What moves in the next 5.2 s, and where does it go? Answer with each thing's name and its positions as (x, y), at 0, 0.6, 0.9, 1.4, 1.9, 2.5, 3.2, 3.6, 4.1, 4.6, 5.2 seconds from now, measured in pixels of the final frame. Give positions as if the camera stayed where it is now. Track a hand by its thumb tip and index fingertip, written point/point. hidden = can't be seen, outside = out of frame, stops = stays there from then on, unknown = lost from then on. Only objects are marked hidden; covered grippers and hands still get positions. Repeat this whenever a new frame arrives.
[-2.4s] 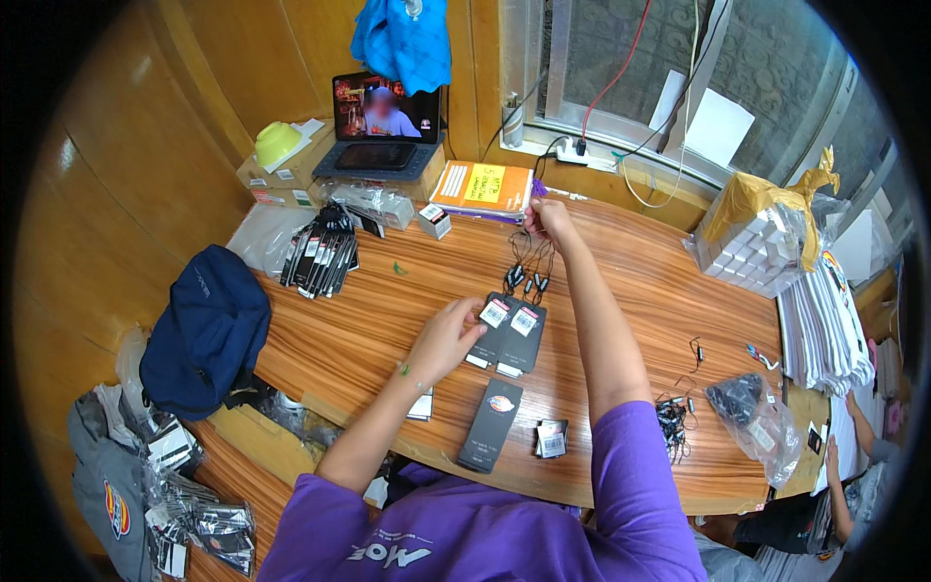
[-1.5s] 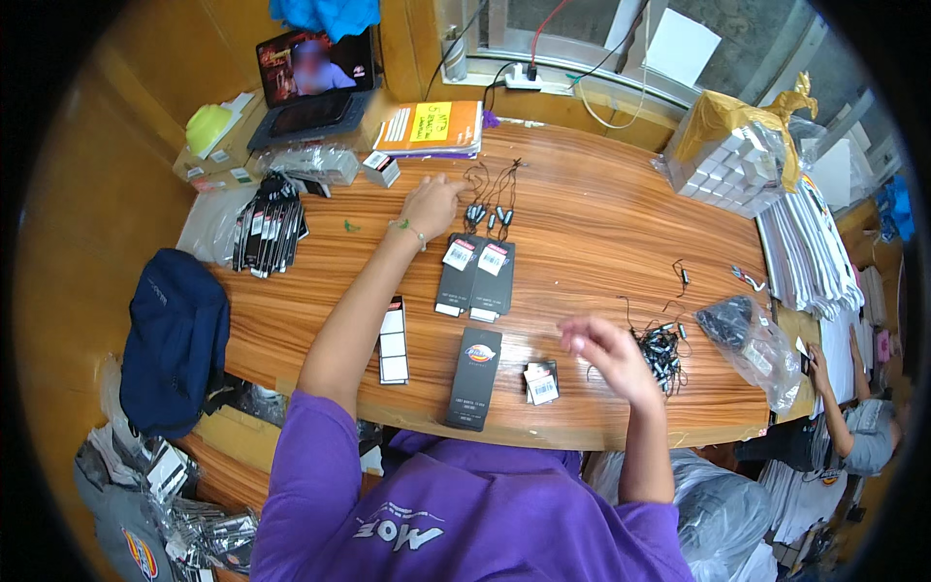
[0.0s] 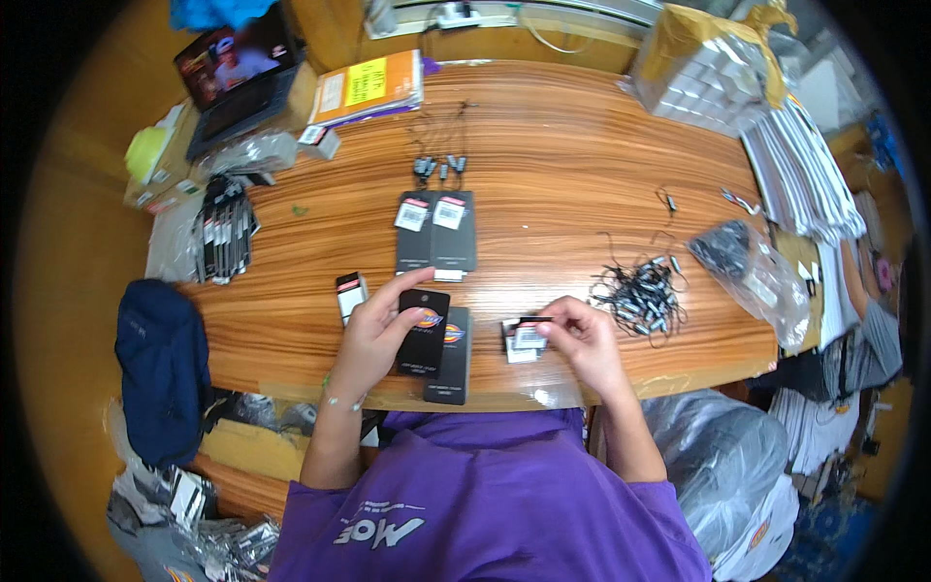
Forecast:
black hang tag with logo: (422, 330) (440, 320) (480, 325) (617, 326) (598, 338) (508, 250) (502, 240) (500, 248) (507, 257) (494, 218) (603, 309)
small barcode tag: (531, 333) (443, 311) (482, 319) (622, 325) (596, 341) hidden hidden hidden hidden hidden hidden
black string with plastic seal: hidden (641, 297) (657, 294) (637, 289) (677, 274) (532, 295) (530, 288) (526, 286) (521, 280) (517, 199) (563, 212)
left hand: (428, 313)/(431, 276) (428, 306)/(420, 279) (467, 314)/(469, 298) (625, 317)/(631, 311) (599, 332)/(601, 326) (508, 253)/(499, 238) (502, 244)/(493, 232) (509, 251)/(504, 240) (513, 265)/(515, 250) (494, 225)/(505, 215) (560, 325)/(598, 334)
right hand: (533, 332)/(537, 324) (635, 296)/(636, 291) (651, 296)/(659, 294) (643, 266)/(650, 256) (720, 231)/(718, 218) (548, 263)/(553, 256) (535, 252)/(547, 238) (535, 252)/(550, 227) (531, 260)/(548, 235) (539, 232)/(535, 217) (572, 270)/(565, 274)

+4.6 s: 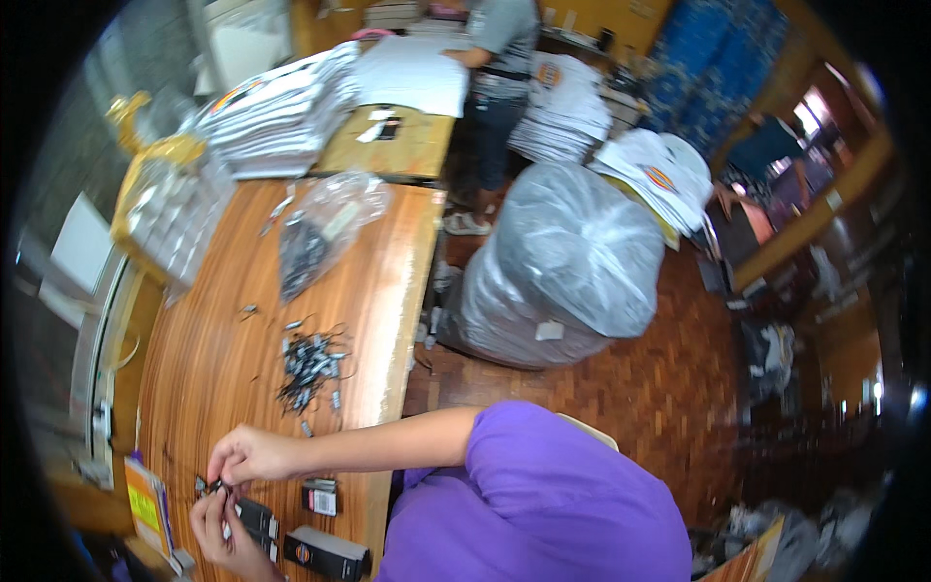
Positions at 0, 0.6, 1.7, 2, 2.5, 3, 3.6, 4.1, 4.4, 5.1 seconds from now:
black hang tag with logo: (217, 502) (239, 493) (295, 516) (280, 520) (256, 525) (232, 530) (225, 515) (220, 505) (210, 507) (212, 487)
small barcode tag: hidden hidden (280, 515) hidden hidden hidden hidden hidden hidden (207, 487)
black string with plastic seal: (204, 486) (206, 468) (220, 499) (219, 485) (217, 458) (208, 515) hidden hidden hidden (181, 456)
long white tag with black top: hidden hidden hidden hidden outside outside (209, 519) (189, 507) (171, 533) (188, 495)
left hand: (226, 497)/(219, 489) (271, 506)/(278, 485) (250, 513)/(233, 504) (246, 555)/(186, 547) outside outside (196, 497)/(187, 496) (201, 504)/(192, 500) (196, 508)/(187, 501) (196, 488)/(189, 483)
right hand: (227, 477)/(220, 473) (251, 468)/(260, 467) (194, 491)/(181, 472) (177, 482)/(172, 482) (178, 406)/(176, 407) (185, 508)/(185, 508) (191, 483)/(171, 472) (195, 485)/(176, 480) (183, 481)/(182, 482) (148, 378)/(151, 390)

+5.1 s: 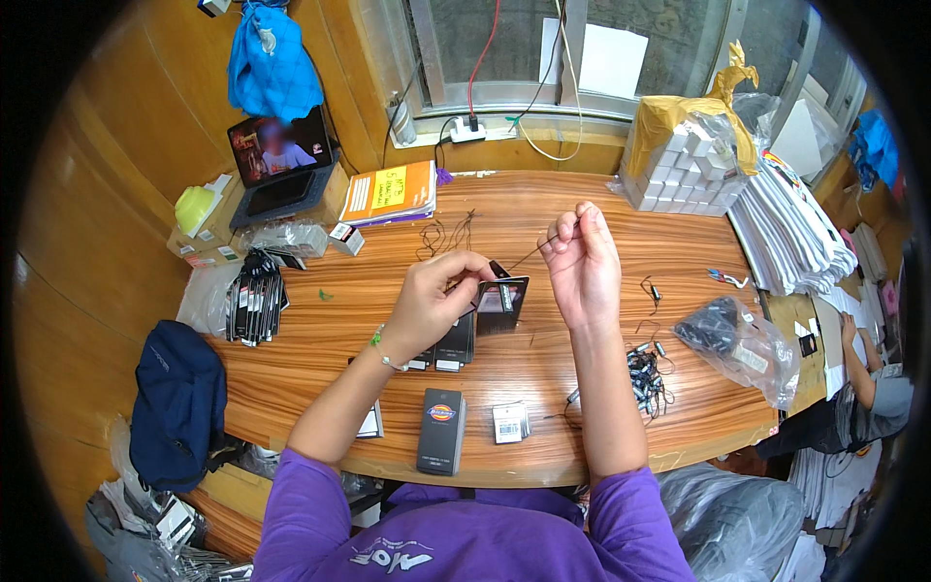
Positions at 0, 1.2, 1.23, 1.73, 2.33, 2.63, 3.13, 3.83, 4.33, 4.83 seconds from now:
black hang tag with logo: (499, 306) (490, 333) (491, 328) (491, 331) (480, 341) (467, 315) (514, 307) (468, 292) (453, 328) (456, 327)
small barcode tag: (496, 300) hidden hidden (481, 318) (475, 329) (465, 312) (512, 302) (478, 271) (451, 308) (456, 311)
black string with plastic seal: (521, 262) (491, 268) (491, 266) (493, 269) (504, 273) (500, 275) (510, 249) (525, 231) (468, 241) (472, 258)
long white tag with black top: (483, 279) (501, 343) (502, 336) (510, 344) hidden hidden hidden (449, 329) (443, 364) (448, 363)
left hand: (483, 282)/(488, 273) (480, 269)/(483, 255) (481, 269)/(484, 255) (483, 267)/(489, 258) (486, 269)/(495, 258) (485, 275)/(495, 262) (508, 255)/(508, 235) (478, 267)/(484, 243) (453, 307)/(456, 290) (414, 330)/(403, 289)
right hand: (593, 208)/(583, 215) (510, 262)/(513, 257) (510, 261)/(514, 255) (501, 264)/(512, 256) (517, 264)/(506, 257) (509, 270)/(505, 269) (520, 258)/(506, 269) (537, 217)/(527, 215) (472, 183)/(461, 197) (465, 217)/(465, 234)

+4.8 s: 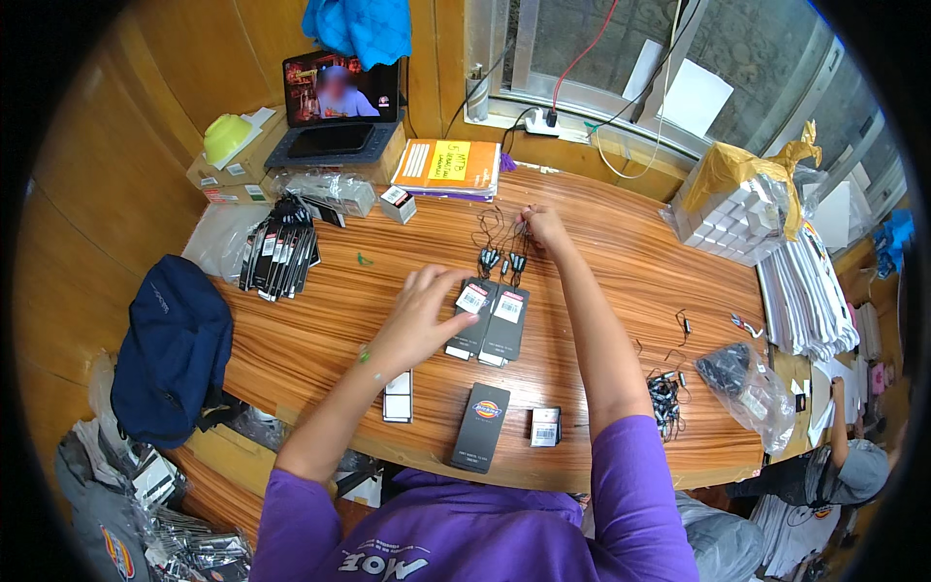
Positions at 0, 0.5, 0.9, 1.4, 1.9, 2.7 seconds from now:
black hang tag with logo: (480, 428) (480, 428) (480, 428) (482, 423) (470, 411) (526, 414)
small barcode tag: (544, 426) (544, 426) (544, 426) (555, 420) (563, 432) (530, 405)
left hand: (471, 319)/(468, 274) (424, 372)/(420, 330) (489, 426)/(489, 377) (483, 420)/(489, 380) (477, 400)/(485, 372) (519, 400)/(533, 374)
right hand: (523, 209)/(519, 225) (554, 210)/(558, 209) (557, 424)/(565, 400) (560, 425)/(565, 401) (567, 431)/(576, 415) (619, 420)/(618, 413)

